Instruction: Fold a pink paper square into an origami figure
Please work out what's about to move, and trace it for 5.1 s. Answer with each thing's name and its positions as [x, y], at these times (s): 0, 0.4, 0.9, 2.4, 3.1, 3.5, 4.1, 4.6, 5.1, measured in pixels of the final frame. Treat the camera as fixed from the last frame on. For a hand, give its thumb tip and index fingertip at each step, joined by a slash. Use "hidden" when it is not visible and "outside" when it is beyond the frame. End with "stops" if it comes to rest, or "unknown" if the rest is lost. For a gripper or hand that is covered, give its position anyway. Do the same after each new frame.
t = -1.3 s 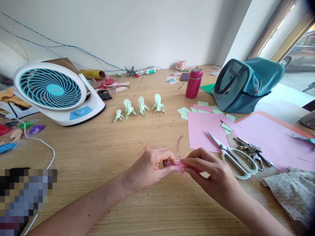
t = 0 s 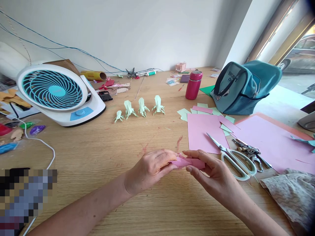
flat folded pink paper piece: [188, 163] [187, 164] [189, 164] [187, 161] [187, 164] [183, 157] [184, 160] stops
left hand: [176, 164]/[181, 161] [176, 167]/[182, 166] [178, 167]/[185, 164] [178, 164]/[182, 161] [179, 167]/[185, 165] [176, 158]/[176, 155] [177, 162]/[178, 159] [179, 164]/[180, 160] [178, 165]/[182, 160]
right hand: [187, 166]/[182, 156] [190, 165]/[181, 162] [185, 163]/[186, 164] [189, 160]/[188, 160] [188, 160]/[186, 165] [187, 161]/[185, 155] [184, 164]/[182, 159] [186, 165]/[183, 161] [186, 166]/[182, 162]

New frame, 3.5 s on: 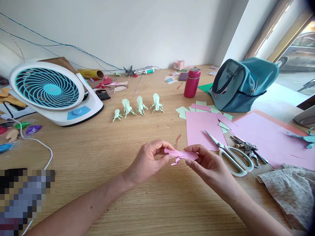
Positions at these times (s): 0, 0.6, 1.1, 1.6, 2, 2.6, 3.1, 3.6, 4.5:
pink origami figure with legs: [176, 161] [176, 164] [176, 164] [176, 162] [172, 158] [172, 163] [174, 168] [174, 165] [175, 164]
flat folded pink paper piece: [182, 155] [182, 157] [182, 158] [181, 159] [171, 152] [172, 156] [179, 161] [181, 162] [183, 161]
left hand: [174, 156]/[175, 153] [176, 160]/[176, 157] [177, 161]/[179, 158] [177, 162]/[181, 157] [172, 158]/[169, 159] [173, 166]/[168, 163] [175, 166]/[174, 163] [175, 166]/[180, 160] [173, 165]/[184, 153]
right hand: [185, 158]/[184, 153] [183, 161]/[180, 157] [184, 163]/[182, 159] [185, 164]/[181, 159] [187, 157]/[185, 144] [186, 160]/[181, 150] [181, 166]/[177, 161] [182, 166]/[179, 161] [182, 166]/[178, 156]

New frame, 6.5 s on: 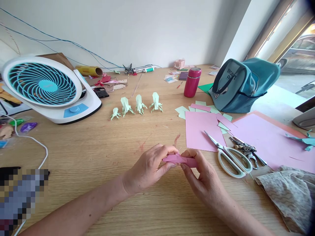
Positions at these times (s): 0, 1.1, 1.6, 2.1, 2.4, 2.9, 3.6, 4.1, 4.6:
pink origami figure with legs: [175, 163] [181, 159] [173, 158] [173, 160] [175, 158] [173, 157] [174, 158] [173, 165] [175, 159]
left hand: [173, 162]/[178, 155] [176, 167]/[182, 169] [174, 155]/[175, 149] [180, 157]/[176, 160] [180, 158]/[174, 162] [173, 158]/[176, 158] [175, 164]/[178, 158] [173, 165]/[177, 160] [171, 162]/[176, 155]
right hand: [184, 163]/[182, 161] [180, 159]/[181, 161] [182, 161]/[180, 160] [179, 163]/[177, 166] [178, 161]/[178, 167] [180, 159]/[179, 157] [178, 161]/[178, 162] [180, 160]/[180, 162] [179, 162]/[178, 159]

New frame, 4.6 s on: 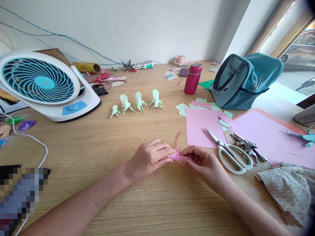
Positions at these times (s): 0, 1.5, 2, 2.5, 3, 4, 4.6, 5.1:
pink origami figure with legs: [176, 156] [168, 161] [171, 160] [177, 162] [178, 162] [178, 158] [179, 156] [181, 155]
left hand: [172, 159]/[177, 152] [180, 169]/[174, 160] [178, 162]/[176, 160] [173, 159]/[177, 160] [175, 161]/[179, 158] [173, 163]/[181, 165] [172, 160]/[182, 155] [175, 163]/[183, 155]
right hand: [180, 159]/[179, 156] [179, 164]/[175, 162] [180, 159]/[176, 160] [184, 159]/[180, 159] [184, 160]/[180, 156] [186, 163]/[181, 162] [187, 163]/[182, 161] [185, 159]/[185, 163]

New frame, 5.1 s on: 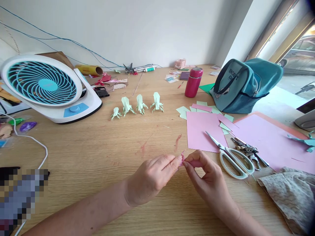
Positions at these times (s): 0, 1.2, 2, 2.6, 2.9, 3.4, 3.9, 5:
pink origami figure with legs: [182, 159] [177, 164] stops
flat folded pink paper piece: [188, 163] [184, 161] [184, 163] [183, 163] [181, 163] stops
left hand: [176, 167]/[184, 159] [178, 164]/[183, 159] [176, 164]/[181, 161] [177, 166]/[182, 162] [177, 167]/[180, 165] stops
right hand: [186, 163]/[186, 168] [184, 163]/[183, 163] [185, 165]/[184, 163] [186, 165]/[183, 163] [186, 166]/[182, 164] [185, 167]/[181, 163] stops

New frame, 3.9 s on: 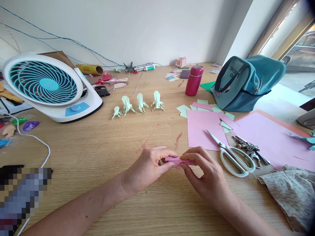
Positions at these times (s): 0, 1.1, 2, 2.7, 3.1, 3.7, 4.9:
pink origami figure with legs: [176, 165] [176, 164] [175, 162] [177, 156] [179, 157] [174, 158] [173, 164]
flat folded pink paper piece: [181, 161] [181, 162] [182, 160] [184, 158] [185, 160] [197, 176] [180, 197]
left hand: [175, 163]/[182, 162] [176, 163]/[181, 162] [174, 161]/[178, 162] [174, 158]/[178, 152] [176, 161]/[181, 157] [177, 162]/[173, 156] [176, 162]/[169, 164]
right hand: [185, 163]/[181, 161] [186, 164]/[179, 162] [186, 163]/[180, 158] [189, 161]/[185, 156] [190, 162]/[186, 159] [198, 179]/[193, 175] [185, 203]/[176, 204]

